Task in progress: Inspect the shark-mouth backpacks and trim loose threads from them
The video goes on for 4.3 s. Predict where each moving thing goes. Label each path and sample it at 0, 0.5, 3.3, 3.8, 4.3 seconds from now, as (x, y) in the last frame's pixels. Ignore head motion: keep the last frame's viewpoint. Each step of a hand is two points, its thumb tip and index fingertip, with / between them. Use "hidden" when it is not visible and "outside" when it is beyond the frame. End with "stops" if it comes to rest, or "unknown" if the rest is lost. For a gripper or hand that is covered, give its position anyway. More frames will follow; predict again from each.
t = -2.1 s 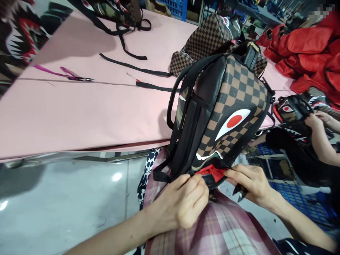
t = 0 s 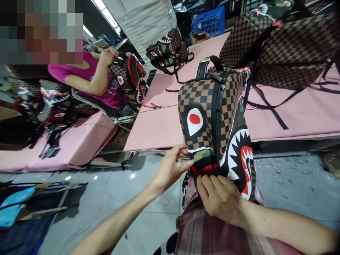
checkered and camo shark-mouth backpack: (217, 135) (245, 135) (212, 123) (207, 125) (205, 143)
left hand: (194, 162)/(192, 157) (215, 183)/(223, 182) unknown
right hand: (202, 183)/(202, 182) (245, 190)/(243, 193) (211, 163)/(207, 156) (208, 164)/(208, 159) (208, 176)/(205, 175)

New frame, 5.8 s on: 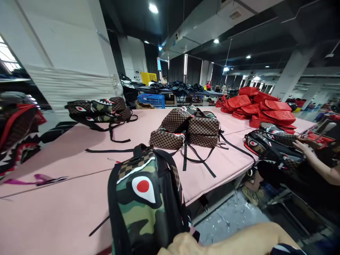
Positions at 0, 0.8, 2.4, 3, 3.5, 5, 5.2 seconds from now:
checkered and camo shark-mouth backpack: hidden (146, 223) (141, 224) (144, 209) (150, 164) (155, 156) (156, 155)
small black thread snips: hidden hidden hidden hidden (189, 197) (159, 152) (162, 151)

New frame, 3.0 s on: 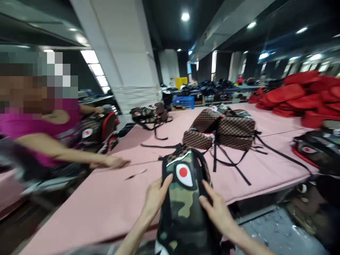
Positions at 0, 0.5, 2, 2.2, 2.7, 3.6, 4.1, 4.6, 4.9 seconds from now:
checkered and camo shark-mouth backpack: (185, 204) (190, 165) (195, 158) (195, 157) (194, 162) stops
small black thread snips: hidden (229, 207) (198, 155) (201, 154) (207, 152) (198, 139) (190, 143) stops
left hand: (174, 174)/(174, 183) (175, 192)/(175, 195) (177, 147)/(179, 153) (176, 145)/(180, 152) (175, 144)/(176, 149) stops
right hand: (203, 197)/(204, 182) (210, 209)/(216, 181) (203, 155)/(194, 147) (202, 156)/(192, 146) (206, 149)/(197, 145) (195, 143)/(195, 133) (192, 141)/(193, 143) stops

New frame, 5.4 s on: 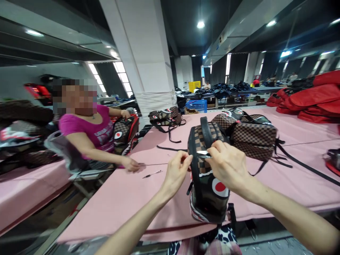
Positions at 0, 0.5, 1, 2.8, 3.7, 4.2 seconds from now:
checkered and camo shark-mouth backpack: (208, 174) (216, 174) (213, 174) (210, 189) (225, 186) (223, 185)
small black thread snips: (204, 154) (218, 160) hidden (247, 188) (273, 165) (246, 179)
right hand: (208, 156)/(209, 157) (216, 162)/(218, 147) (226, 168)/(217, 164) (234, 183)/(236, 167) (257, 160)/(254, 154) (246, 171)/(239, 169)

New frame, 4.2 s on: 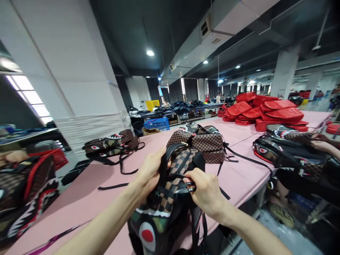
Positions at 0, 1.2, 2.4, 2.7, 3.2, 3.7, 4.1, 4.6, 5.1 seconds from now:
checkered and camo shark-mouth backpack: (167, 202) (162, 208) (170, 221) (166, 223) (163, 222) (166, 217) (165, 215) (167, 216) (171, 223)
small black thread snips: (189, 186) (193, 169) (161, 151) (157, 155) (151, 161) (181, 157) (178, 155) (177, 157) (178, 158)
left hand: (172, 145)/(171, 155) (179, 182)/(175, 171) (190, 221)/(175, 189) (194, 224)/(175, 192) (130, 170)/(136, 177) (149, 168)/(146, 185) (163, 182)/(164, 181) (179, 236)/(177, 223) (188, 233)/(186, 220)
right hand: (189, 179)/(183, 179) (202, 165)/(198, 166) (154, 168)/(150, 170) (151, 176)/(153, 178) (147, 171)/(156, 175) (177, 166)/(183, 168) (171, 166)/(178, 169) (170, 168)/(176, 172) (171, 170)/(174, 174)

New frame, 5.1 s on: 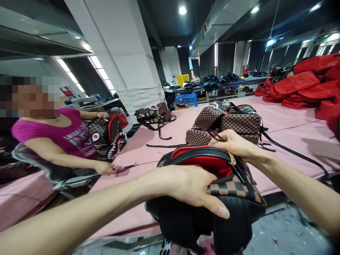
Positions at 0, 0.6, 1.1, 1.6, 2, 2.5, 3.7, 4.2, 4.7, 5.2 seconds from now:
checkered and camo shark-mouth backpack: (206, 198) (206, 191) (207, 189) (207, 195) (208, 196) (208, 196) (208, 190) (205, 200) (210, 198) (199, 190)
small black thread snips: (215, 135) (242, 126) (248, 189) (234, 206) (259, 163) hidden (258, 192) (240, 200) (269, 166) (252, 180)
left hand: (226, 218)/(220, 200) (202, 159)/(190, 172) (200, 148)/(193, 158) (232, 168)/(226, 152) (230, 169)/(232, 150) (232, 166)/(233, 150) (218, 166)/(228, 159) unknown
right hand: (207, 147)/(209, 152) (228, 132)/(228, 143) (233, 186)/(234, 186) (230, 191)/(231, 196) (259, 164)/(260, 158) (260, 167)/(253, 164) (241, 181)/(242, 180) (230, 181)/(225, 173) (250, 168)/(236, 169) (229, 181)/(228, 177)

